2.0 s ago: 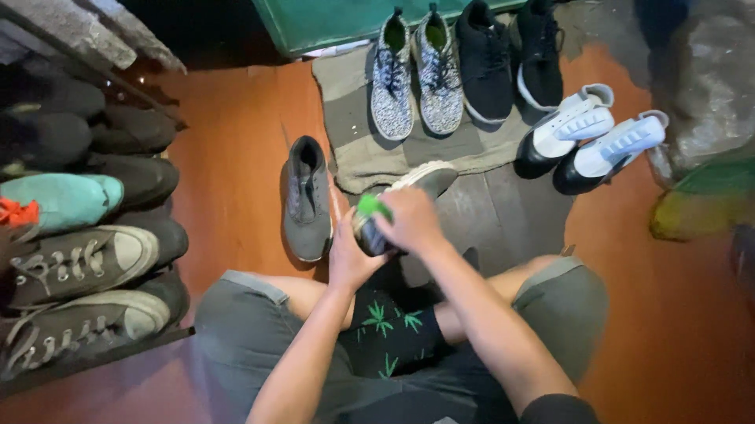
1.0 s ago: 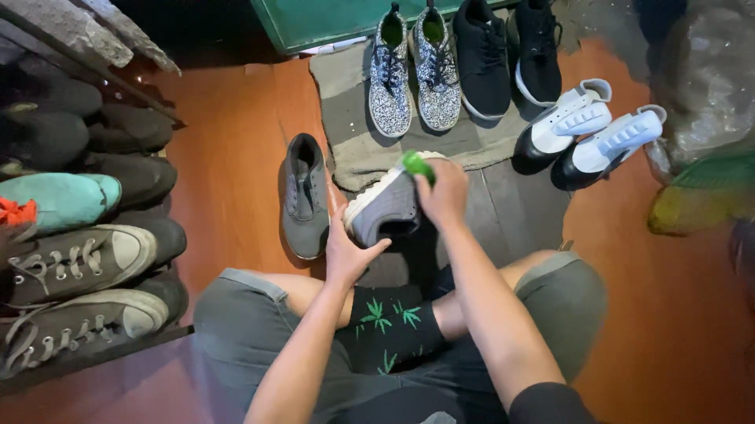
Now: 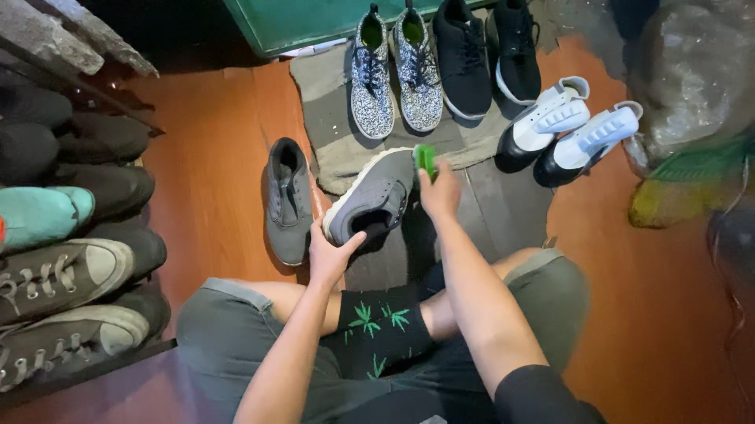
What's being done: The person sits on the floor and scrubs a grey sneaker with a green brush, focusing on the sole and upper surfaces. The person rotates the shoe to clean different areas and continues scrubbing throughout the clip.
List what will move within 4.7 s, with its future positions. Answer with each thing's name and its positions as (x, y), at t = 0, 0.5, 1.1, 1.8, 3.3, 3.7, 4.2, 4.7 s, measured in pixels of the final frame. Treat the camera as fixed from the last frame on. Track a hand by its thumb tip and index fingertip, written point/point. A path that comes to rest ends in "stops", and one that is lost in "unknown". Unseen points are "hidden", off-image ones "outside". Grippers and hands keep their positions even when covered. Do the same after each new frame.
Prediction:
green scrubbing brush: (425, 160) (430, 175) (406, 169) (403, 180) (411, 175) (446, 167) (457, 168) (428, 158)
left hand: (366, 232)/(324, 214) (361, 229)/(324, 216) (370, 235)/(325, 208) (380, 248)/(333, 206) stops
right hand: (420, 172)/(433, 171) (422, 181)/(432, 185) (408, 181)/(415, 170) (404, 192)/(413, 179) (413, 186)/(421, 174) (444, 179)/(455, 172) (456, 180)/(465, 172) (431, 171)/(440, 166)

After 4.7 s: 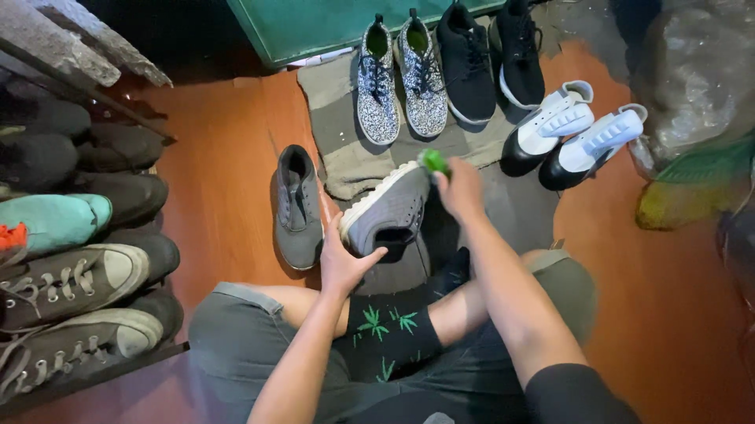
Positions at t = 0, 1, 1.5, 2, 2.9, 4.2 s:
grey sneaker with white sole: (386, 212) (383, 203) (383, 203) (383, 204) (391, 194) (384, 199)
green scrubbing brush: (434, 163) (438, 166) (454, 178) (452, 179) (419, 161) (392, 174)
left hand: (385, 249)/(339, 210) (374, 237)/(336, 219) (370, 236)/(335, 219) (366, 233)/(340, 227) (395, 233)/(366, 194) (393, 234)/(366, 197)
right hand: (438, 175)/(446, 170) (437, 178)/(446, 169) (455, 187)/(463, 182) (450, 187)/(461, 182) (422, 181)/(427, 159) (400, 193)/(394, 176)

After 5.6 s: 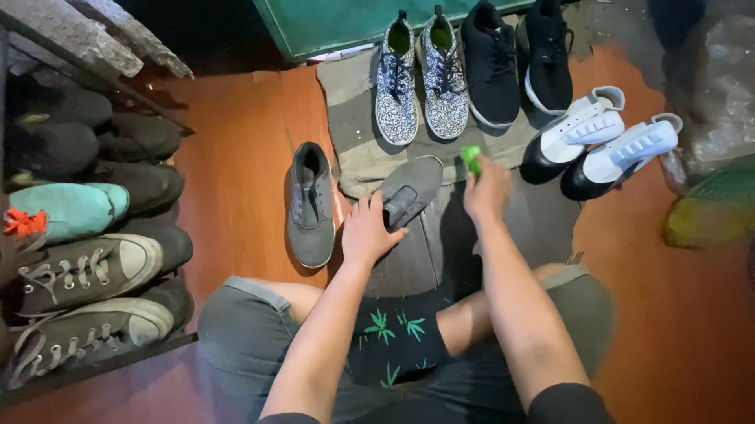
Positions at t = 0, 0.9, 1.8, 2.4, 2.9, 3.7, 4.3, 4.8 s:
grey sneaker with white sole: (402, 197) (397, 194) (392, 199) (397, 197) (391, 194) (374, 195) stops
green scrubbing brush: (472, 160) (446, 153) (426, 154) (446, 162) (440, 161) (403, 196) (374, 254) (388, 257)
left hand: (405, 235)/(378, 192) (400, 226)/(369, 202) (397, 225)/(364, 207) (400, 226)/(370, 211) (387, 220)/(361, 204) (362, 207)/(347, 209) (364, 209)/(356, 215) (367, 208)/(355, 213)
right hand: (471, 176)/(477, 162) (446, 166)/(450, 149) (430, 168)/(432, 148) (453, 168)/(456, 153) (440, 175)/(449, 154) (412, 216)/(411, 196) (394, 264)/(385, 250) (406, 263)/(397, 250)

